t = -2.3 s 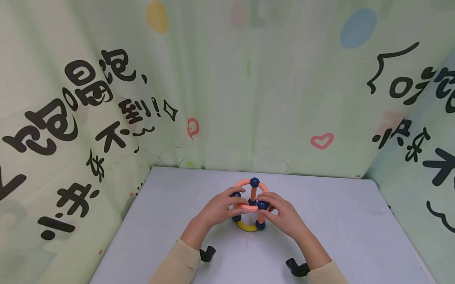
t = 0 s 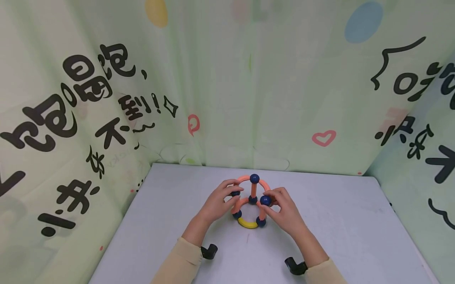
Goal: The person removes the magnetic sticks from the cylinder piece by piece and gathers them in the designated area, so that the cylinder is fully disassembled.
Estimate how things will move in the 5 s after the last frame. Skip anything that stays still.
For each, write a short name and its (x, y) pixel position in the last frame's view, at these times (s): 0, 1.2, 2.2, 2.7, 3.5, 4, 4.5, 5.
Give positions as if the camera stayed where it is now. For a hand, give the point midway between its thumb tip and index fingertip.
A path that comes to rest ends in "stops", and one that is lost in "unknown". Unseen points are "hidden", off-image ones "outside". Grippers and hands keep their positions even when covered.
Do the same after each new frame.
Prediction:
magnetic stick cylinder structure: (251, 203) (250, 203) (251, 203) (257, 203) (261, 205) stops
curved salmon magnetic stick: (235, 207) (234, 208) (237, 208) (248, 211) (268, 218) (268, 217) hidden hidden
dark blue magnetic ball: (235, 192) (234, 192) (236, 193) (243, 199) (260, 208) stops
straight salmon magnetic stick: (237, 204) (237, 204) (237, 205) (244, 211) (259, 219) stops
curved salmon magnetic stick: (242, 178) (242, 178) (242, 179) (242, 184) (247, 195) stops
left hand: (248, 193) (244, 190) (244, 190) (249, 196) (260, 205) (259, 204) (258, 204) (252, 193)
right hand: (267, 199) (267, 199) (269, 198) (276, 192) (279, 186) (284, 186) (262, 203) (261, 205)

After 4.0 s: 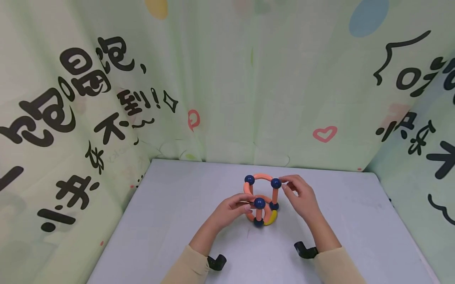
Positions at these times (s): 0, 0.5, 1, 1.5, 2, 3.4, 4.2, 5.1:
left hand: (259, 200) (258, 200) (252, 189) (258, 198) (259, 199) (256, 185) stops
right hand: (284, 181) (263, 199) (262, 200) (263, 200) (263, 200) (264, 200) (266, 200) (269, 199)

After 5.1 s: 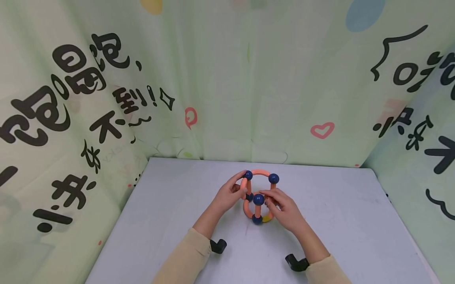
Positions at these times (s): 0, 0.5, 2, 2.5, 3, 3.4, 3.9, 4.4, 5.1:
curved salmon magnetic stick: (271, 211) (283, 208) (303, 211) stops
right hand: (267, 196) (283, 192) (305, 198) (305, 190) (275, 194) (264, 198) stops

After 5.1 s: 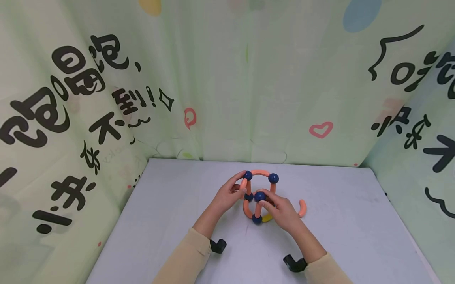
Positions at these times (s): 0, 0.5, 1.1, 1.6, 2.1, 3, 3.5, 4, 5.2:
dark blue magnetic ball: (259, 196) (265, 194) (291, 188) (306, 193) (307, 198) stops
right hand: (263, 195) (268, 192) (295, 186) (308, 190) (311, 195) (311, 194) (307, 192) (275, 205) (260, 210)

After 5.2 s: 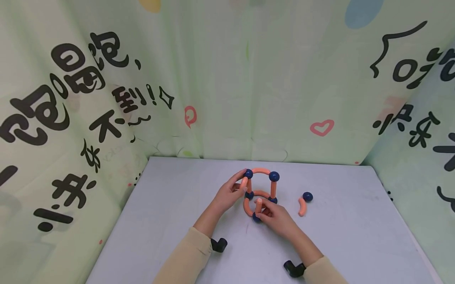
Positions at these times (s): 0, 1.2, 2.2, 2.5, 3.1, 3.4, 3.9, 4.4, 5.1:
straight salmon magnetic stick: (259, 206) (260, 206) (306, 194) (315, 199) (316, 205) stops
left hand: (253, 178) (253, 178) (254, 177) (253, 177) (253, 176) (252, 177) (252, 177) (251, 172) (251, 168)
right hand: (261, 208) (262, 209) (310, 193) (320, 198) (321, 205) (320, 206) (319, 206) (315, 193) (287, 176)

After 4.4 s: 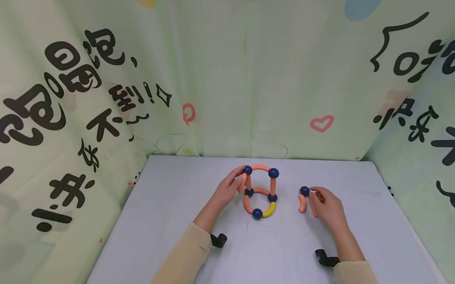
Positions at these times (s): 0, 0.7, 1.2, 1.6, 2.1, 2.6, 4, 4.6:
curved salmon magnetic stick: (242, 181) (243, 181) (243, 181) (242, 181) (241, 178) (242, 178) (231, 180) (211, 191)
left hand: (251, 170) (250, 165) (254, 166) (252, 166) (252, 177) (252, 177) (240, 175) (221, 183)
right hand: (315, 190) (286, 173) (279, 170) (277, 170) (276, 171) (270, 166) stops

